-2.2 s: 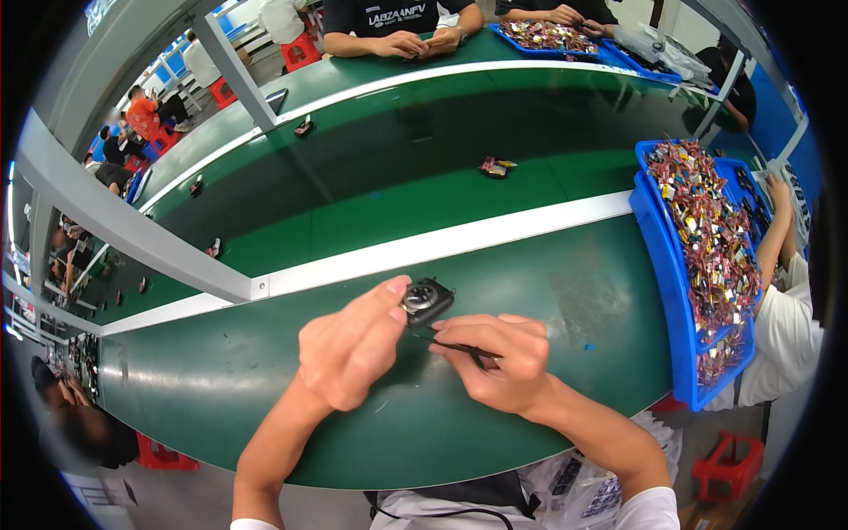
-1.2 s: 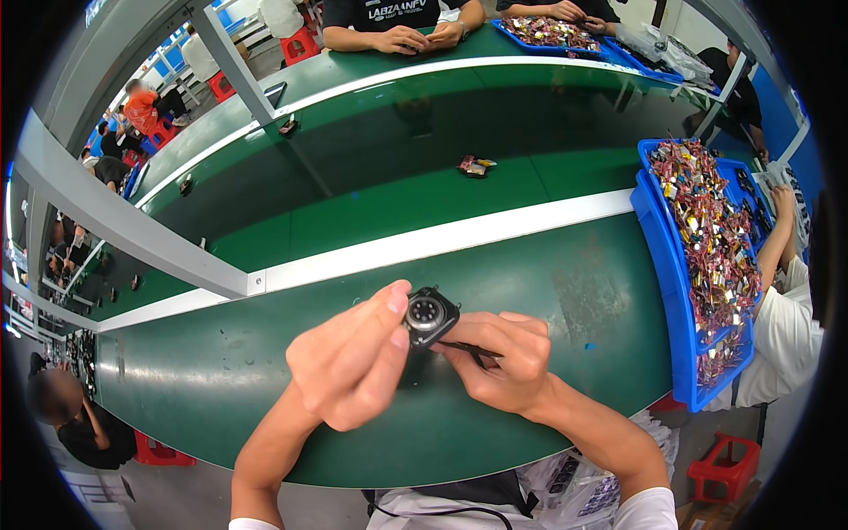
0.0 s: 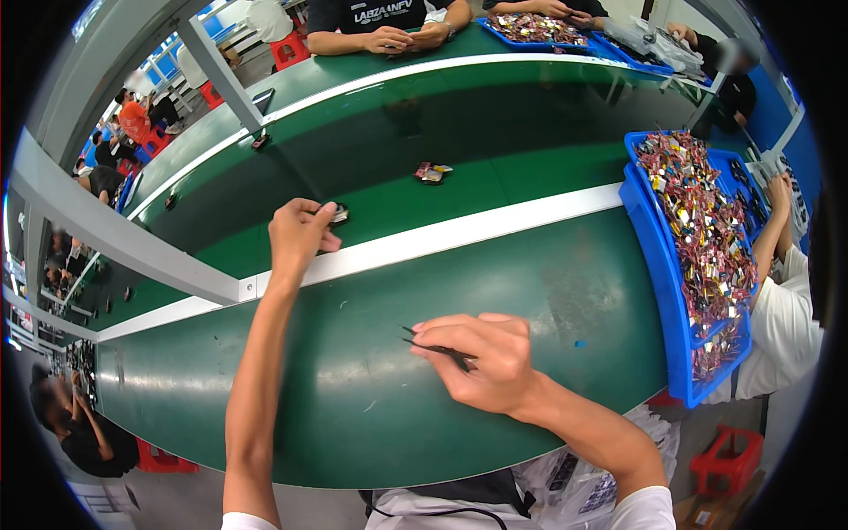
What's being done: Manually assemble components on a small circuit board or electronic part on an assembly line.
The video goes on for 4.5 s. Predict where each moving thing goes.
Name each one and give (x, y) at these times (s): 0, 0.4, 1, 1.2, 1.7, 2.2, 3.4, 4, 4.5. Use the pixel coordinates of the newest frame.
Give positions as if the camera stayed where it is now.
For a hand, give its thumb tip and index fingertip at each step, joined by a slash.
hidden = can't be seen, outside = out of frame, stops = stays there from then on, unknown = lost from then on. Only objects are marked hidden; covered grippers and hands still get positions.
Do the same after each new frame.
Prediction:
black tweezers: (441, 348) (438, 351) (439, 347) (451, 331) (470, 306) (474, 302) (482, 309) (482, 315) (474, 321)
black smartwatch case with battery: (337, 213) (290, 227) stops
black smartwatch case with battery: (431, 172) (431, 172) (409, 205) (399, 260) (388, 304) (392, 304) (401, 312) (394, 307) (389, 309)
left hand: (332, 207)/(325, 215) (387, 163)/(386, 158) (402, 199)/(396, 199) (405, 251)/(403, 250) (403, 293)/(403, 294) (404, 294)/(404, 295) (409, 294)/(425, 290) (406, 297)/(416, 280) (401, 296)/(412, 280)
right hand: (427, 344)/(430, 341) (424, 349)/(427, 346) (423, 345)/(425, 342) (431, 339)/(436, 330) (447, 315)/(456, 301) (451, 310)/(461, 296) (452, 316)/(462, 306) (452, 318)/(461, 312) (445, 326)/(454, 317)

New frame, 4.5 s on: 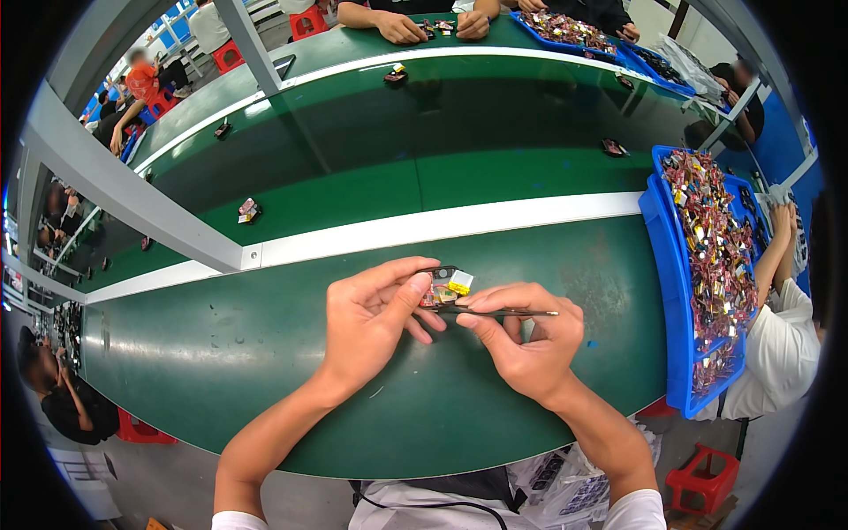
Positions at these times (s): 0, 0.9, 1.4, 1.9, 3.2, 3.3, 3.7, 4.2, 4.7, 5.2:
black tweezers: (500, 311) (500, 297) (485, 311) (477, 308) (475, 309) (481, 307) (474, 311) (519, 264) (508, 289) (502, 291)
black smartwatch case with battery: (248, 211) (248, 211) (248, 211) (217, 219) (200, 222) (207, 218) (176, 325) (429, 302) (442, 286) (444, 288)
black smartwatch case with battery: (445, 288) (391, 223) (320, 184) stops
left hand: (427, 278)/(436, 262) (387, 217)/(385, 212) (274, 299)/(274, 311) (208, 203)/(208, 207) (199, 212)/(196, 221) (193, 208)/(193, 216) (161, 313)/(162, 304) (413, 295)/(410, 287) (419, 285)/(431, 266) (420, 287)/(432, 268)
right hand: (469, 313)/(480, 304) (476, 296)/(484, 292) (464, 309)/(474, 301) (456, 310)/(467, 304) (456, 311)/(467, 304) (462, 309)/(473, 303) (454, 314)/(465, 306) (497, 274)/(510, 259) (477, 298)/(490, 284) (473, 301)/(484, 285)

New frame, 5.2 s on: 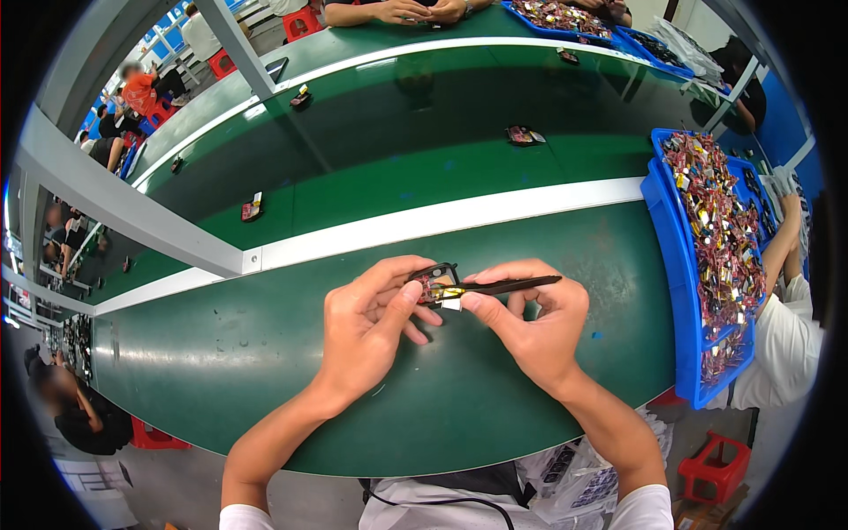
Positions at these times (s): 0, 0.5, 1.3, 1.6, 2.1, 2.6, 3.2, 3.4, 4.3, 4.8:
black smartwatch case with battery: (437, 285) (442, 291) (443, 295) (444, 294) (441, 294) (427, 288) (393, 238) (338, 178) (280, 181) (280, 181)
black smartwatch case with battery: (523, 135) (523, 135) (523, 135) (523, 135) (523, 135) (523, 135) (523, 135) (523, 135) (427, 152) (414, 245)
left hand: (417, 284)/(429, 264) (425, 291)/(436, 269) (422, 291)/(436, 271) (425, 292)/(438, 273) (429, 300)/(438, 278) (423, 292)/(426, 273) (385, 238)/(386, 229) (329, 181)/(333, 182) (416, 142)/(407, 150) (405, 226)/(407, 231)

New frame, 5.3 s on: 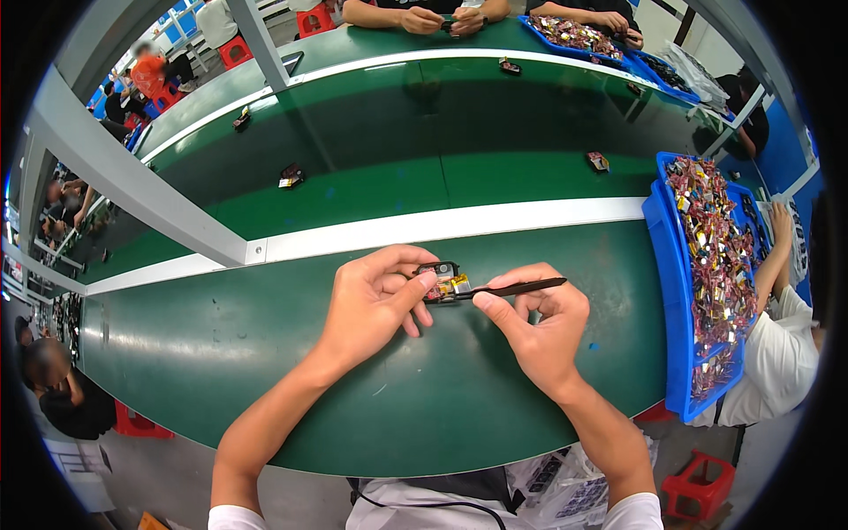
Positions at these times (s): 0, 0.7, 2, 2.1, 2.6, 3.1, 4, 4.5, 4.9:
black tweezers: (507, 289) (510, 283) (512, 303) (511, 301) (508, 303) (505, 310) (499, 318) (496, 319) (486, 342)
left hand: (431, 276)/(436, 263) (437, 283)/(443, 266) (438, 291)/(453, 265) (438, 294)/(450, 266) (437, 293)/(448, 272) (432, 285)/(443, 265) (440, 296)/(440, 270) (439, 288)/(441, 273) (445, 292)/(443, 279)
right hand: (483, 296)/(494, 283) (484, 292)/(495, 281) (480, 306)/(489, 301) (480, 305)/(490, 298) (475, 311)/(487, 302) (474, 313)/(486, 304) (471, 316)/(479, 315) (473, 317)/(477, 316) (478, 330)/(470, 331)

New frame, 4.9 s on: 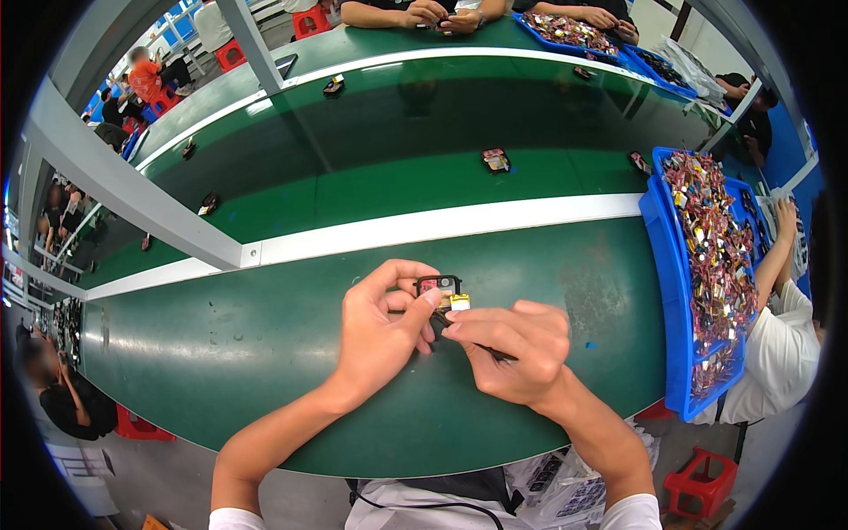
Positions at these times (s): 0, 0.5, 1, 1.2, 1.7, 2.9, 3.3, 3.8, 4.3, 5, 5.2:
black tweezers: (480, 342) (483, 334) (485, 319) (465, 330) (460, 332) (498, 286) (505, 278) (506, 277) (512, 282) (510, 297) (508, 299)
black smartwatch case with battery: (441, 295) (444, 292) (377, 180) (324, 165) (289, 182) stops
black smartwatch case with battery: (496, 160) (496, 160) (496, 160) (496, 160) (479, 159) (454, 284) stops
left hand: (438, 291)/(437, 278) (431, 291)/(432, 276) (351, 181)/(351, 177) (306, 161)/(299, 155) (452, 154)/(453, 146) (428, 272)/(430, 265) (431, 274)/(436, 260) (433, 280)/(431, 258) (433, 277)/(440, 257) stops
right hand: (472, 330)/(463, 330) (468, 322)/(465, 324) (466, 309)/(471, 307) (452, 320)/(457, 319) (447, 323)/(451, 323) (473, 293)/(484, 281) (479, 287)/(488, 273) (482, 287)/(491, 273) (482, 291)/(493, 280) (475, 301)/(485, 295) (473, 302)/(485, 298)

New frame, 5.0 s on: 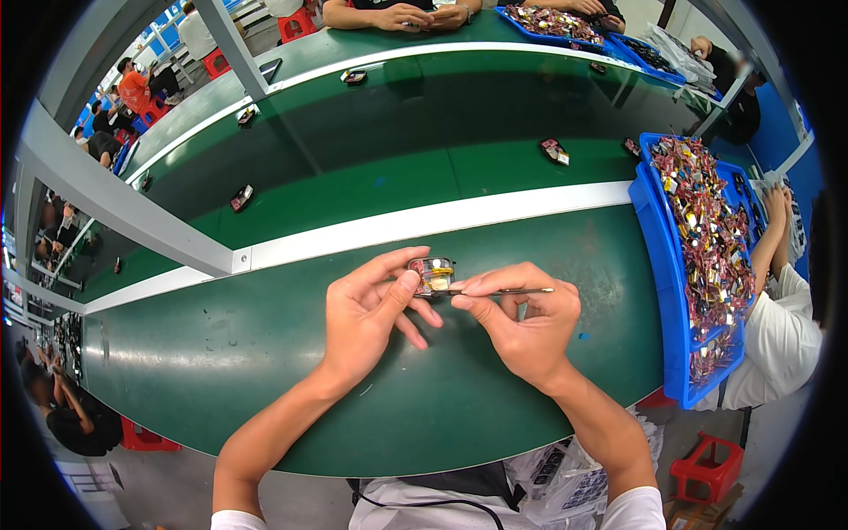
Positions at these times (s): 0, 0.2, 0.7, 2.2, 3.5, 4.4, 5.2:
black tweezers: (497, 291) (494, 294) (494, 279) (481, 307) (473, 317) (453, 331) (488, 277)
black smartwatch case with battery: (432, 277) (433, 278) (438, 284) (432, 288) (439, 278) (306, 170) (306, 170)
black smartwatch case with battery: (554, 151) (554, 151) (554, 151) (554, 151) (554, 151) (460, 165) (429, 268)
left hand: (415, 272)/(426, 249) (416, 273)/(427, 251) (419, 281)/(428, 260) (414, 274)/(425, 267) (419, 272)/(424, 259) (455, 153)/(451, 147) (406, 255)/(407, 249)
right hand: (462, 297)/(471, 290) (460, 298)/(471, 294) (466, 291)/(474, 279) (454, 308)/(464, 300) (458, 308)/(456, 309) (438, 322)/(443, 320) (461, 286)/(471, 273)

